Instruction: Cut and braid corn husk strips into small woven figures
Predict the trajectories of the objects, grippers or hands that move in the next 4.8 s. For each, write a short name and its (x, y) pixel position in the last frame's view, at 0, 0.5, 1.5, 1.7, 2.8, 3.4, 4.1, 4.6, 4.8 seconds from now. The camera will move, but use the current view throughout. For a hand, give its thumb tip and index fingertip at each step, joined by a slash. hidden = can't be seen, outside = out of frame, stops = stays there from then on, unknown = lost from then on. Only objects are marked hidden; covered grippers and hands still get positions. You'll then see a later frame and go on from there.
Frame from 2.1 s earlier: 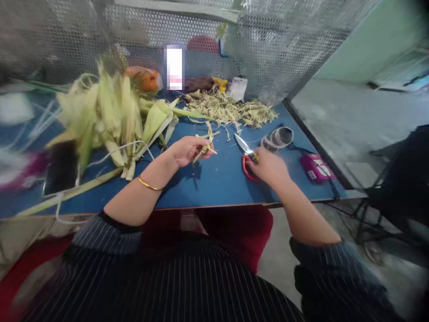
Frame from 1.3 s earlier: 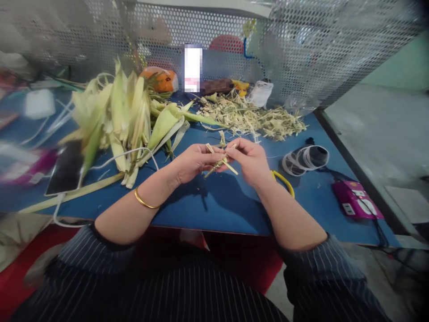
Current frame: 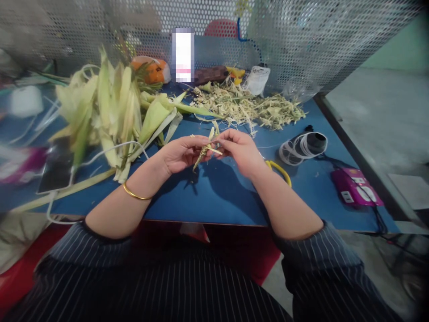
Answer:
small braided corn husk cross figure: (207, 148) (205, 147) (212, 156) (213, 156) (220, 159) (203, 137) (208, 138) (206, 143) (212, 154)
left hand: (210, 144)/(211, 144) (211, 142)/(205, 140) (218, 153)/(216, 151) (219, 154)/(217, 150) (223, 161)/(217, 153) (207, 138)/(203, 136) (212, 140)/(206, 138) (210, 146)/(210, 145) (217, 157)/(213, 152)
right hand: (215, 141)/(219, 143) (220, 136)/(225, 141) (215, 143)/(213, 148) (216, 143)/(217, 150) (215, 145)/(224, 148) (214, 145)/(212, 150) (214, 143)/(216, 149) (216, 145)/(211, 150) (221, 138)/(219, 144)

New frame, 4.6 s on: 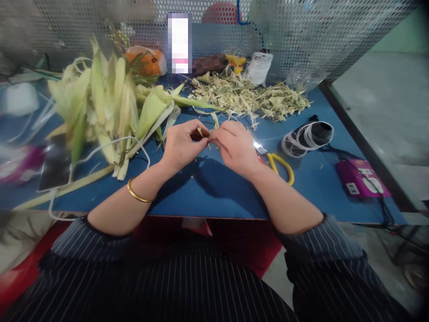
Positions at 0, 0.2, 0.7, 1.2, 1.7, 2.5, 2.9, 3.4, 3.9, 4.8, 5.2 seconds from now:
small braided corn husk cross figure: (204, 137) (211, 148) (204, 130) (207, 141) (207, 133) (206, 158) (205, 168) (205, 167) (207, 168) stops
left hand: (209, 139)/(208, 138) (216, 151)/(212, 146) (210, 131)/(201, 128) (213, 145)/(209, 141) (212, 134)/(204, 131) (205, 152)/(206, 153) (205, 162)/(208, 162) (205, 151)/(210, 151) (207, 160)/(202, 163) (210, 159)/(207, 159) (212, 154)/(209, 156)
right hand: (214, 138)/(209, 144) (220, 131)/(218, 137) (213, 137)/(211, 142) (220, 130)/(215, 136) (212, 138)/(216, 144) (217, 147)/(213, 145) (214, 157)/(206, 159) (207, 159)/(206, 160) (211, 155)/(212, 160) (216, 154)/(209, 157) (218, 155)/(213, 155)

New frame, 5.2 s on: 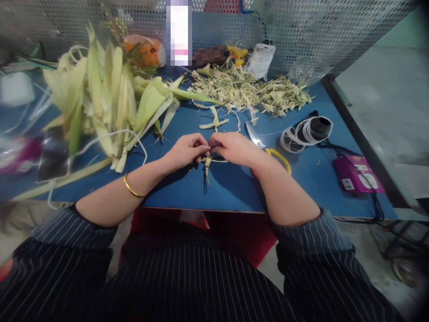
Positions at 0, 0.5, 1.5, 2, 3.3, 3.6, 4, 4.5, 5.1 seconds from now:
left hand: (210, 148)/(207, 150) (208, 152)/(208, 151) (211, 148)/(209, 149) (210, 150)/(208, 147) (197, 146)/(202, 147) (198, 146)/(201, 146) stops

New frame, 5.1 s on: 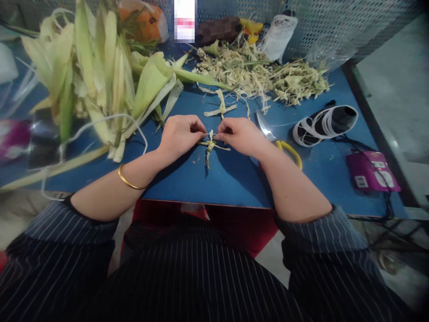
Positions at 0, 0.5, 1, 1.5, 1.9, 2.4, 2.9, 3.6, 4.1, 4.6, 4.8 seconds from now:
left hand: (202, 135)/(204, 134) (199, 133)/(198, 133) (192, 133)/(192, 133) (205, 117)/(198, 130) (211, 115)/(199, 130) (209, 130)/(200, 139) (210, 131)/(199, 140) (211, 145)/(211, 143) (212, 138)/(210, 138) (209, 133)/(208, 131) (208, 133)/(207, 131)
right hand: (216, 137)/(220, 138) (221, 142)/(225, 143) (225, 141)/(230, 142) (210, 127)/(219, 131) (209, 130)/(217, 133) (214, 138)/(219, 141) (212, 139)/(219, 141) (208, 134)/(211, 137) (212, 138)/(210, 139) (213, 133)/(216, 137) (210, 142)/(213, 145)

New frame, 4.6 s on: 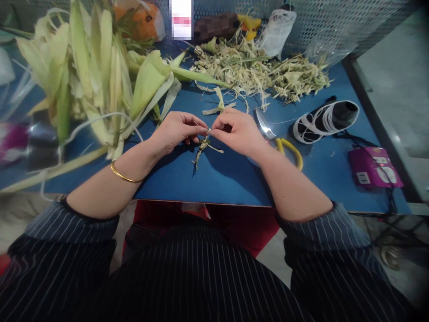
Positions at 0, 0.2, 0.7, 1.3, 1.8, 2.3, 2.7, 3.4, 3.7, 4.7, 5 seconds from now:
small braided corn husk cross figure: (204, 144) (204, 143) (204, 142) (203, 143) (205, 144) (204, 141) (199, 137) (201, 139) (201, 138) (208, 125) (203, 123)
short piece of thin white thread: hidden hidden hidden hidden hidden (210, 131) (205, 130) hidden hidden hidden (212, 117)
left hand: (208, 131)/(206, 130) (207, 132)/(205, 130) (201, 134)/(207, 134) (204, 128)/(205, 131) (205, 127)/(207, 131) (203, 126)/(205, 130) (189, 124)/(188, 128) (208, 121)/(199, 124) (206, 121)/(201, 126) (217, 125)/(210, 130) (209, 120)/(205, 128)
right hand: (212, 132)/(215, 136) (209, 140)/(212, 144) (214, 134)/(204, 130) (212, 133)/(203, 124) (211, 132)/(214, 133) (219, 135)/(216, 136) (217, 133)/(220, 135) (213, 129)/(216, 132) (213, 129)/(215, 130) (215, 116)/(217, 118) (221, 111)/(220, 114)

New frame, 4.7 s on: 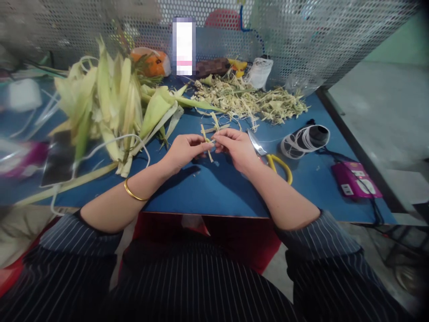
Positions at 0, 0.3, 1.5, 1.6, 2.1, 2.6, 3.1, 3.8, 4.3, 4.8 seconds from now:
scissors with red and yellow handles: (265, 157) (265, 157) (265, 157) (262, 160) (270, 168) (287, 183) (237, 192) (220, 178) (219, 174) (222, 184)
small braided corn husk cross figure: (208, 144) (203, 143) (195, 138) (195, 137) (195, 139) (194, 139) (194, 145) (194, 145) (193, 147) (178, 123)
left hand: (215, 144)/(209, 148) (208, 140)/(205, 146) (203, 134)/(201, 141) (202, 134)/(202, 139) (200, 140)/(201, 140) (200, 141)/(201, 141) (200, 142)/(199, 149) (201, 145)/(201, 149) (200, 146)/(200, 150) (185, 123)/(185, 119)
right hand: (214, 137)/(215, 138) (218, 133)/(217, 135) (251, 144)/(250, 141) (268, 165)/(273, 160) (284, 186)/(284, 161) (282, 203)/(282, 190) (265, 192)/(223, 189) (209, 186)/(214, 175) (210, 179)/(214, 174) (227, 191)/(222, 174)

